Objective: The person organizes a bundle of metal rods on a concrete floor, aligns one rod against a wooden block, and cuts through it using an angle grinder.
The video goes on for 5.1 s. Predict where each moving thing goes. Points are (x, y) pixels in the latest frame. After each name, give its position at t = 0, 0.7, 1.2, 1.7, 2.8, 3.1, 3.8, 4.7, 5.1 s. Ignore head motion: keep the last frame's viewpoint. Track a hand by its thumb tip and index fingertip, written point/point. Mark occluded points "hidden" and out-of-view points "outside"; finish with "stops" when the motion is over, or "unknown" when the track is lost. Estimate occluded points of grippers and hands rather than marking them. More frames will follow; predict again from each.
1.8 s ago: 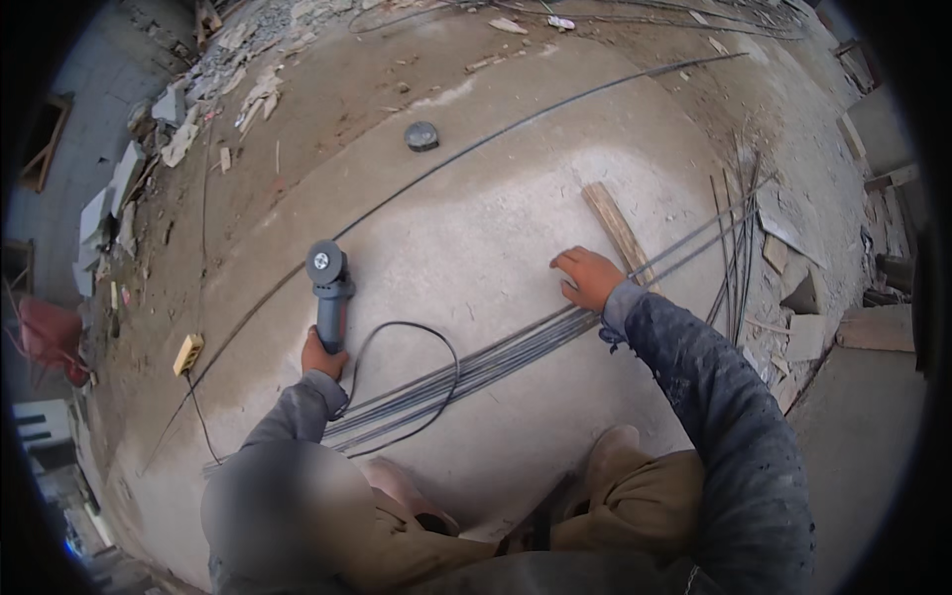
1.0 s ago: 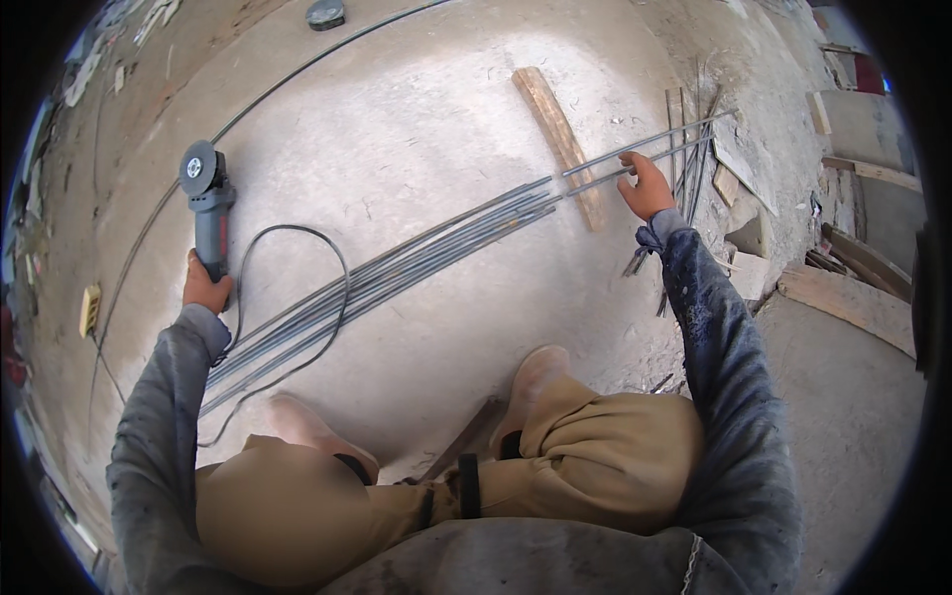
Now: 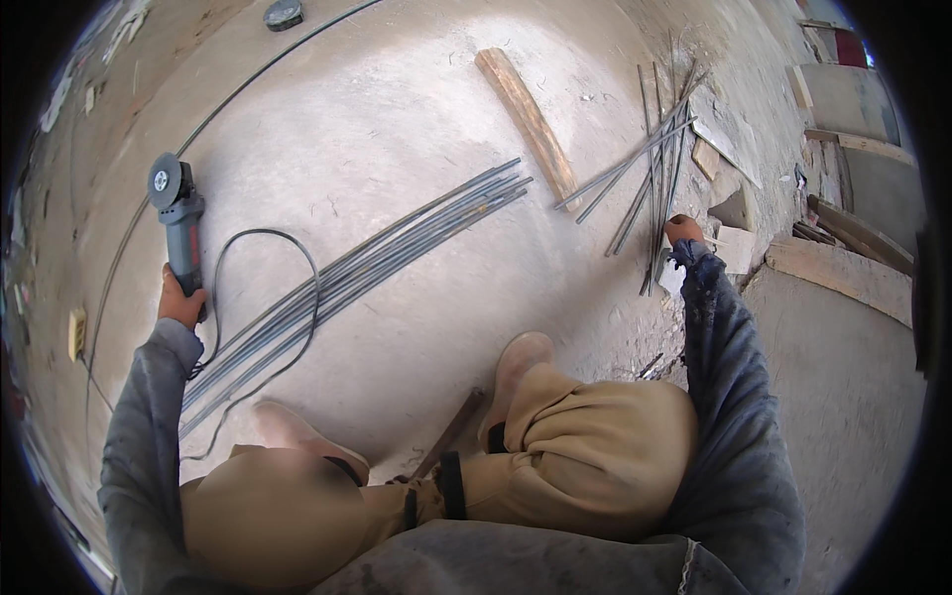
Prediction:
right hand: (666, 221)/(670, 222) (675, 248)/(665, 229) (671, 242)/(663, 223) (655, 221)/(661, 226) (641, 221)/(660, 229) (640, 215)/(662, 224) (609, 193)/(618, 152) (604, 148)/(589, 114) (589, 159)/(572, 107)

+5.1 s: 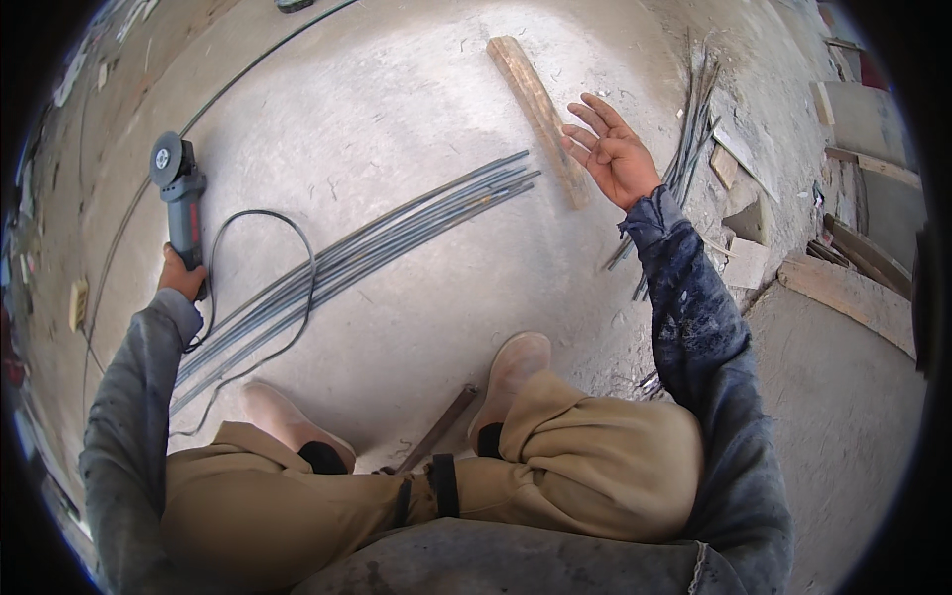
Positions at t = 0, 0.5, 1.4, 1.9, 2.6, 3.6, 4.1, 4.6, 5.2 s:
bundle of metal rods: (329, 271) (329, 271) (329, 271) (329, 271) (275, 313) (302, 299) (314, 289) (301, 297) (298, 296)
left hand: (200, 266)/(169, 240) (201, 267)/(168, 240) (206, 272)/(171, 241) (295, 302)/(298, 242) (281, 325)/(278, 282) (313, 358)/(309, 348) (281, 335)/(279, 333) (114, 217)/(92, 194) (206, 330)/(199, 303)
right hand: (599, 156)/(584, 102) (601, 150)/(610, 142) (514, 225)/(493, 204) (389, 227)/(353, 194) (368, 268)/(326, 254) (368, 284)/(340, 254) (367, 283)/(339, 255) (367, 281)/(337, 254) (374, 276)/(345, 249)

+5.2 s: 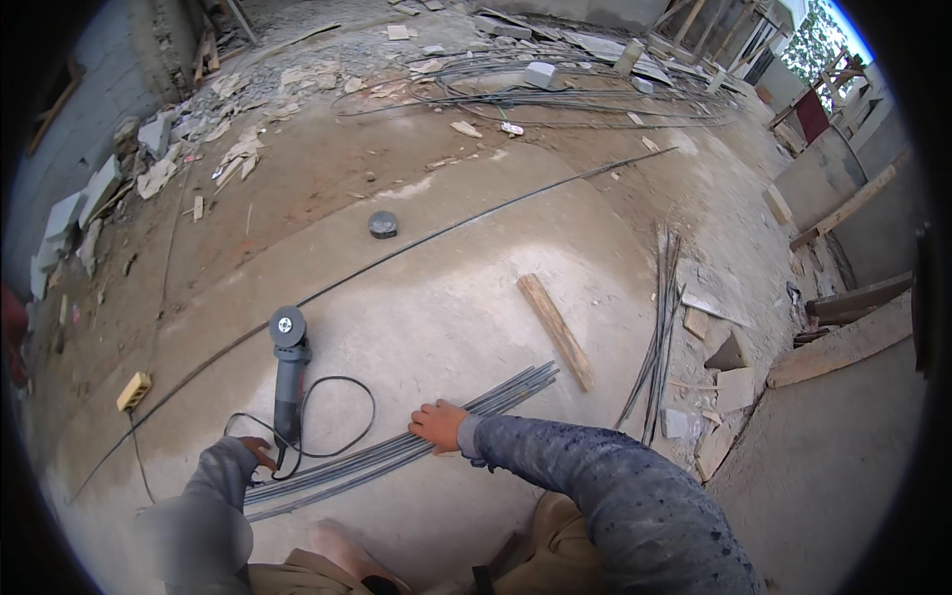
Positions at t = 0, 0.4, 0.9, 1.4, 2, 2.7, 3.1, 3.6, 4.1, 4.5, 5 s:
bundle of metal rods: (360, 466) (358, 464) (326, 479) (308, 485) (311, 482) (342, 471) (345, 469) (345, 468) (326, 463) stops
left hand: (276, 472)/(266, 449) (289, 499)/(277, 474) (283, 502)/(277, 489) (316, 461)/(297, 459) (307, 443)/(288, 444) (307, 417)/(274, 385) (305, 420)/(269, 377) (301, 405)/(274, 376) (262, 377)/(254, 371) (272, 352)/(268, 350) (307, 425)/(278, 402)
right hand: (438, 451)/(417, 429) (442, 448)/(420, 426) (449, 444)/(428, 424) (456, 436)/(438, 416) (454, 433)/(437, 415) (447, 436)/(432, 419) (445, 437)/(429, 420) (445, 438)/(435, 420) (440, 392)/(431, 370) (447, 360)/(442, 333) (456, 360)/(449, 333)

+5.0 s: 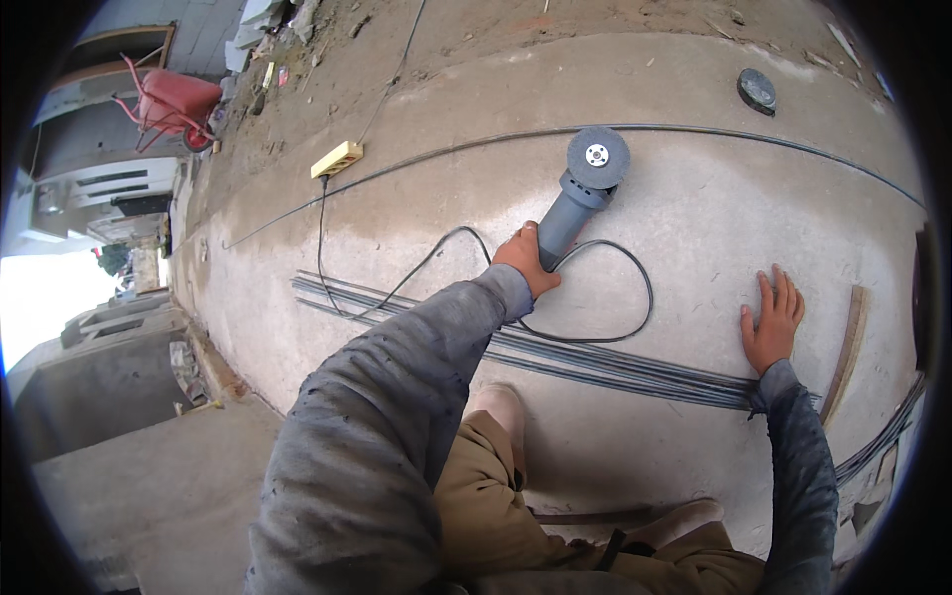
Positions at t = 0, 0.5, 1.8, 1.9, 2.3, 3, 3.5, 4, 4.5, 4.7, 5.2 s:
angle grinder: (568, 213) (349, 294) (344, 392) stops
long metal rod: (637, 126) (637, 126) (668, 243) (659, 270) (611, 309) (522, 328) (509, 329) (580, 335) (624, 341) (624, 340) (623, 352)
left hand: (551, 275)/(527, 230) (364, 351)/(336, 324) (380, 399)/(353, 397) (372, 397)/(344, 395) (399, 326)/(375, 300) (406, 296)/(395, 290) (390, 291)/(389, 290) (455, 335)/(460, 300) (482, 314)/(488, 296) (481, 305)/(480, 299) (388, 288)/(387, 278)
right hand: (750, 307)/(763, 272) (751, 308)/(764, 273) (720, 254)/(706, 238) (706, 283)/(691, 265) (652, 329)/(641, 312) (703, 374)/(699, 364) (658, 371)/(655, 360) (696, 383)/(683, 352) (815, 401)/(819, 379) (817, 394)/(821, 381) (687, 373)/(685, 364)

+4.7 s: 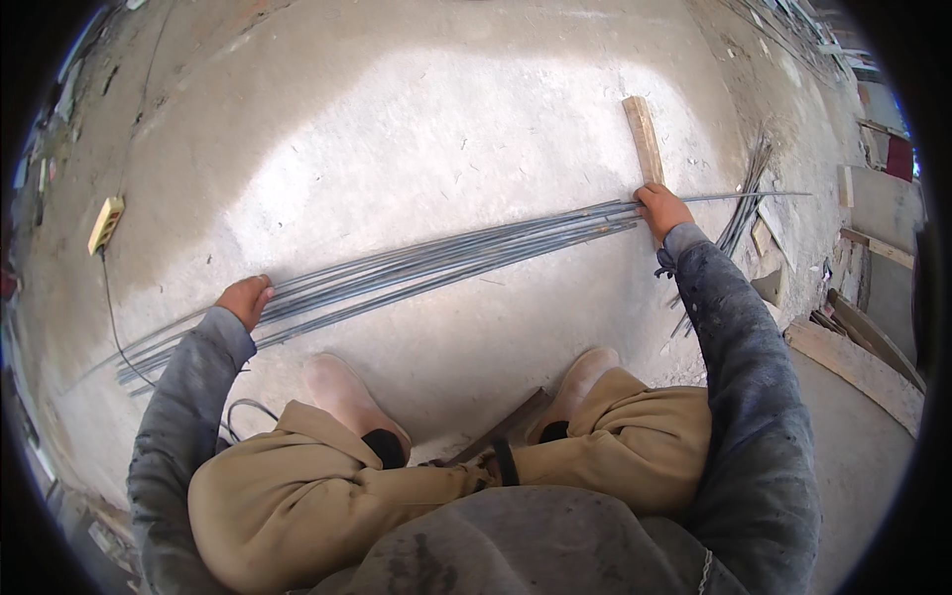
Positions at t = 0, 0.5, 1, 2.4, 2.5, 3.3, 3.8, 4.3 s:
long metal rod: (409, 247) (410, 255) (396, 253) (333, 274) (330, 273) (316, 294) (410, 272) (356, 282)
left hand: (267, 290)/(264, 286) (185, 324)/(182, 315) (291, 311)/(294, 275) (247, 294)/(237, 299) (229, 299)/(223, 313) (185, 326)/(170, 340) (280, 308)/(285, 303) (181, 336)/(183, 353)
right hand: (641, 210)/(638, 198) (488, 245)/(481, 238) (610, 213)/(604, 197) (685, 198)/(686, 188) (676, 195)/(678, 185) (540, 219)/(542, 208) (352, 312)/(330, 300) (498, 254)/(481, 232)

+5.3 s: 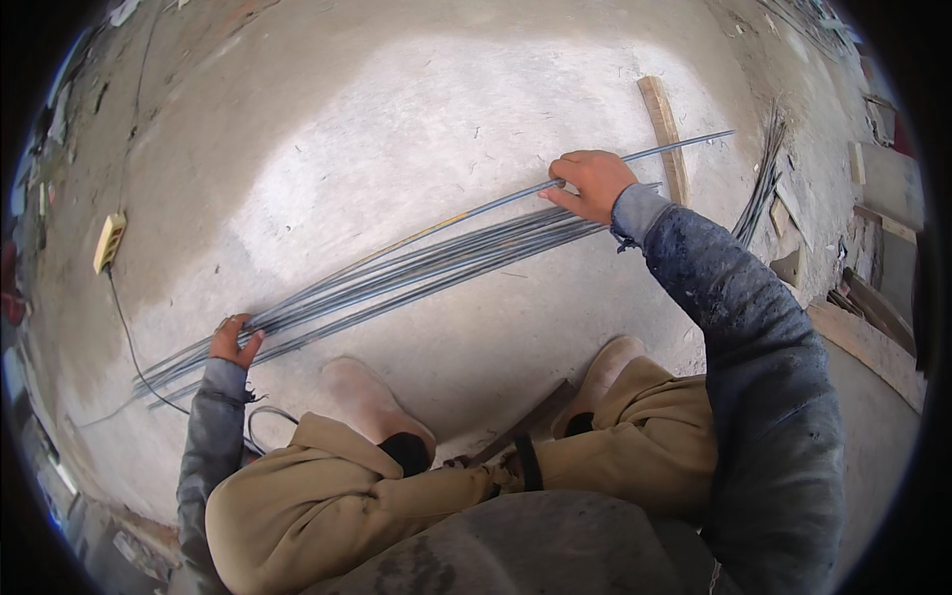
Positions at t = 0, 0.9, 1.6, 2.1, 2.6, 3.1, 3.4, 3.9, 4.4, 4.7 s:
long metal rod: (384, 251) (412, 234) (469, 206) (470, 199) (506, 107) (495, 108) (493, 107) (550, 122) (569, 126) (568, 132)
medium-length metal rod: hidden hidden (487, 249) (553, 252) (549, 265) (544, 271) (544, 269) (540, 267) (550, 255) (572, 242)
left hand: (258, 334)/(250, 317) (274, 314)/(272, 298) (328, 295)/(327, 263) (325, 267)/(321, 266) (385, 189)/(388, 143) (283, 234)/(278, 219) (288, 223)/(281, 213) (423, 166)/(425, 150) (321, 270)/(317, 237) (397, 288)/(398, 247)
right hand: (548, 192)/(561, 183) (565, 216)/(548, 205) (645, 183)/(635, 173) (727, 204)/(735, 219) (713, 222)/(720, 236) (710, 230)/(716, 243) (708, 230)/(715, 243) (703, 228)/(709, 239) (715, 214)/(721, 223) (751, 200)/(757, 209)

